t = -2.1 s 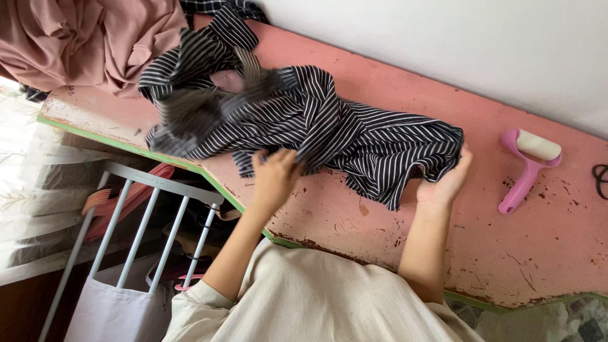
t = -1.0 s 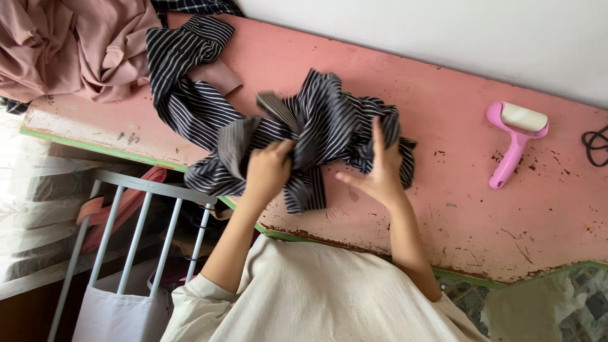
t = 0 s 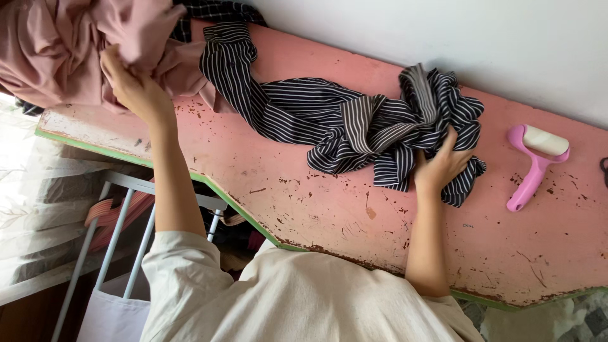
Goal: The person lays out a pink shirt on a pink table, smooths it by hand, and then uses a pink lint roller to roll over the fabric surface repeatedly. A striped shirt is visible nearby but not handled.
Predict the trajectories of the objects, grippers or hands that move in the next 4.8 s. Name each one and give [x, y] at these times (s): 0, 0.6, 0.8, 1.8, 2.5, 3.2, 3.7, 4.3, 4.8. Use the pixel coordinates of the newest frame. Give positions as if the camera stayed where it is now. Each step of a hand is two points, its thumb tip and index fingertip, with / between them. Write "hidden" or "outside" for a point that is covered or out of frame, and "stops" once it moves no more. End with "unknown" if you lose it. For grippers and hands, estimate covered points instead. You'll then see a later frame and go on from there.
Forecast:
black and white striped shirt: [366, 123] [465, 137] [465, 137] [465, 137] [464, 98] [283, 80] [257, 75] [149, 63] [115, 53]
pink shirt: [95, 52] [286, 125] [313, 128] [486, 214] [440, 178] [439, 176] [382, 178] [375, 165] [373, 166]
left hand: [130, 66]/[120, 46] [352, 194]/[351, 158] [255, 151]/[261, 98] [342, 142]/[348, 127] [430, 118]/[402, 93] [215, 70]/[207, 54] [259, 123]/[229, 92] outside [217, 70]/[184, 34]
right hand: [420, 146]/[450, 125] [336, 171]/[361, 145] [377, 167]/[381, 164] [472, 194]/[489, 190] [378, 195]/[449, 159] [439, 177]/[472, 174] [380, 176]/[401, 162] [376, 169]/[401, 155] [380, 169]/[399, 156]

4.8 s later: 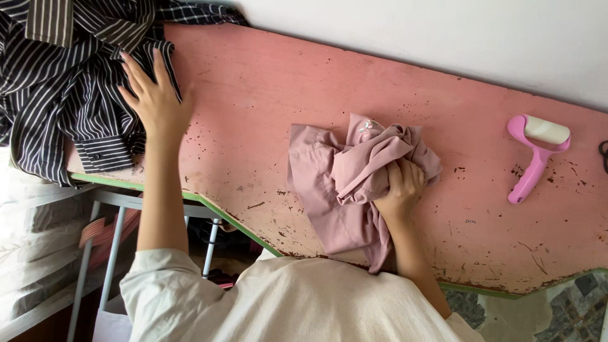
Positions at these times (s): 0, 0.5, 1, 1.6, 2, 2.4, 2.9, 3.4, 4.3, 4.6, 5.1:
black and white striped shirt: [71, 85] [137, 127] stops
pink shirt: [353, 181] [353, 188] [364, 180] [359, 169] [313, 151] [335, 139] [375, 169] [323, 185] [339, 154] [334, 154] [346, 174]
left hand: [191, 83]/[150, 50] [346, 197]/[338, 153] [289, 145]/[293, 162] [317, 180]/[314, 170] [253, 151]/[263, 142] [338, 199]/[336, 175] [321, 141]/[311, 132] [145, 104]/[145, 100] [188, 103]/[195, 118] [102, 55]/[120, 87] [243, 125]/[219, 121]
right hand: [369, 171]/[388, 156] [352, 191]/[381, 158] [447, 174]/[466, 149] [388, 183]/[403, 165] [429, 171]/[426, 167] [350, 202]/[349, 188] [447, 177]/[442, 180] [535, 159]/[527, 163] [491, 186]/[489, 184] [557, 174]/[558, 169] [472, 164]/[489, 150]

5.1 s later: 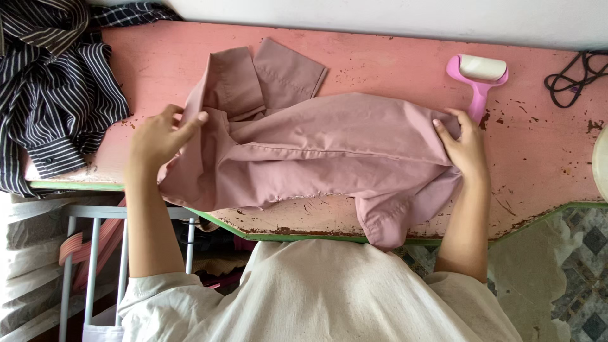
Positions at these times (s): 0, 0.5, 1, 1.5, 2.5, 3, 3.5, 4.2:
pink shirt: [313, 152] [309, 149] [312, 155] [287, 51] [275, 118] [269, 124] [292, 180] [300, 182]
left hand: [201, 117]/[181, 119] [189, 139]/[177, 110] [194, 172]/[226, 118] [88, 65]/[53, 25] [193, 173]/[209, 194] [165, 165]/[138, 168] [150, 227]/[151, 220] [249, 104]/[239, 103]
right hand: [434, 123]/[449, 107] [470, 137]/[466, 133] [419, 135]/[408, 117] unknown

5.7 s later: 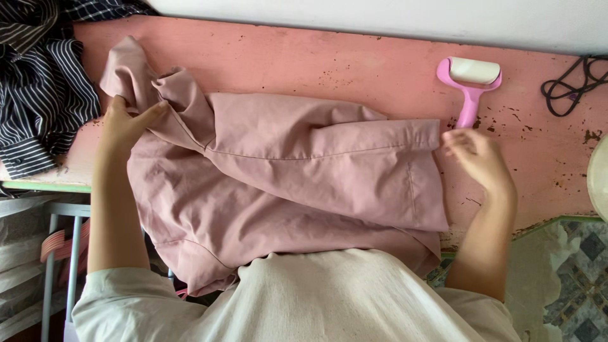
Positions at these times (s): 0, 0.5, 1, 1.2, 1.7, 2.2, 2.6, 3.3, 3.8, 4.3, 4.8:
pink shirt: [280, 176] [286, 159] [288, 132] [280, 127] [277, 125] [282, 132] [281, 136] [279, 151] [265, 144] [261, 157] [246, 154]
left hand: [162, 105]/[135, 106] [91, 85]/[104, 94] outside outside [177, 54]/[169, 44] [212, 74]/[188, 43] [188, 119]/[178, 100] [196, 144]/[170, 114] [258, 135]/[230, 112] [248, 195]/[221, 172] [270, 165]/[255, 133]
right hand: [444, 141]/[445, 142] [506, 98]/[504, 101] outside outside [427, 30]/outside [385, 57]/[405, 32] [391, 120]/[414, 89] [430, 147]/[437, 138] [307, 201]/[307, 190] [350, 173]/[351, 160] [274, 237]/[267, 226]

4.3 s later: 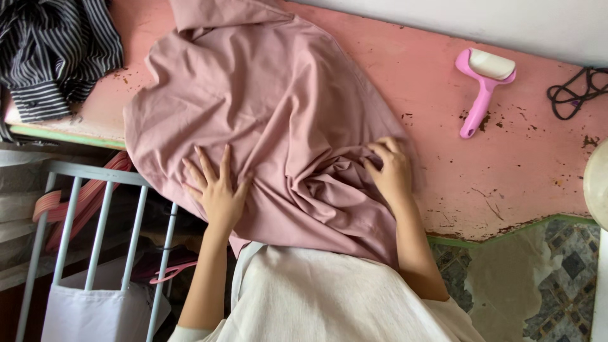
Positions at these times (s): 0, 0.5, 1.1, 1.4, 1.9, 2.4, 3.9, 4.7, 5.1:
pink shirt: [271, 133] [255, 128] [278, 138] [284, 149] [319, 180] [337, 175] [310, 114] [319, 111] [322, 116]
left hand: [255, 172]/[229, 144] [279, 142]/[266, 107] [258, 149]/[278, 135] [283, 144]/[293, 148] [286, 181]/[289, 163] [271, 149]/[269, 141] outside [231, 43]/[218, 6] [177, 57]/[163, 44]
right hand: [361, 160]/[365, 146] [278, 217]/[272, 205] [335, 172]/[336, 166] [330, 139]/[336, 123] [404, 168]/[400, 150] [401, 162]/[407, 157] [476, 16]/outside [404, 47]/[424, 24] [434, 94]/[451, 73]

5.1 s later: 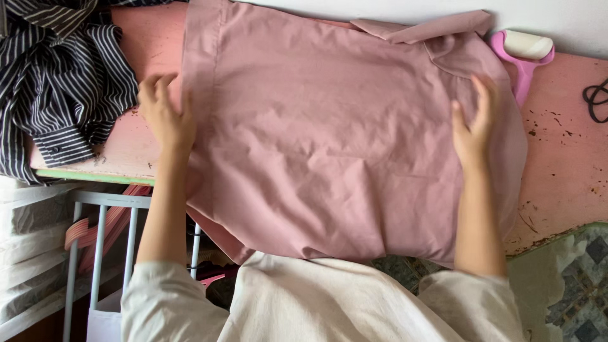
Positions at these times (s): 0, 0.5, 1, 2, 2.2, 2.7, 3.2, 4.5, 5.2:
pink shirt: [337, 133] [350, 140] [351, 138] [340, 133] [340, 128] [340, 134] stops
pink lint roller: [524, 66] [524, 66] [524, 66] [524, 66] [524, 66] [552, 51] [508, 108] [272, 151] [279, 151]
left hand: [188, 88]/[172, 77] [209, 200]/[212, 200] [183, 200]/[176, 214] [243, 92]/[213, 65] [238, 86]/[210, 60] [227, 88]/[203, 61] [190, 131]/[164, 121] [171, 133]/[164, 128] [221, 133]/[213, 109]
right hand: [458, 106]/[477, 83] [506, 202]/[516, 207] [516, 194]/[528, 201] [419, 103]/[442, 75] [423, 97]/[446, 70] [539, 67]/[540, 78] [526, 121]/[530, 134] [287, 133]/[310, 132] [296, 136]/[321, 135]

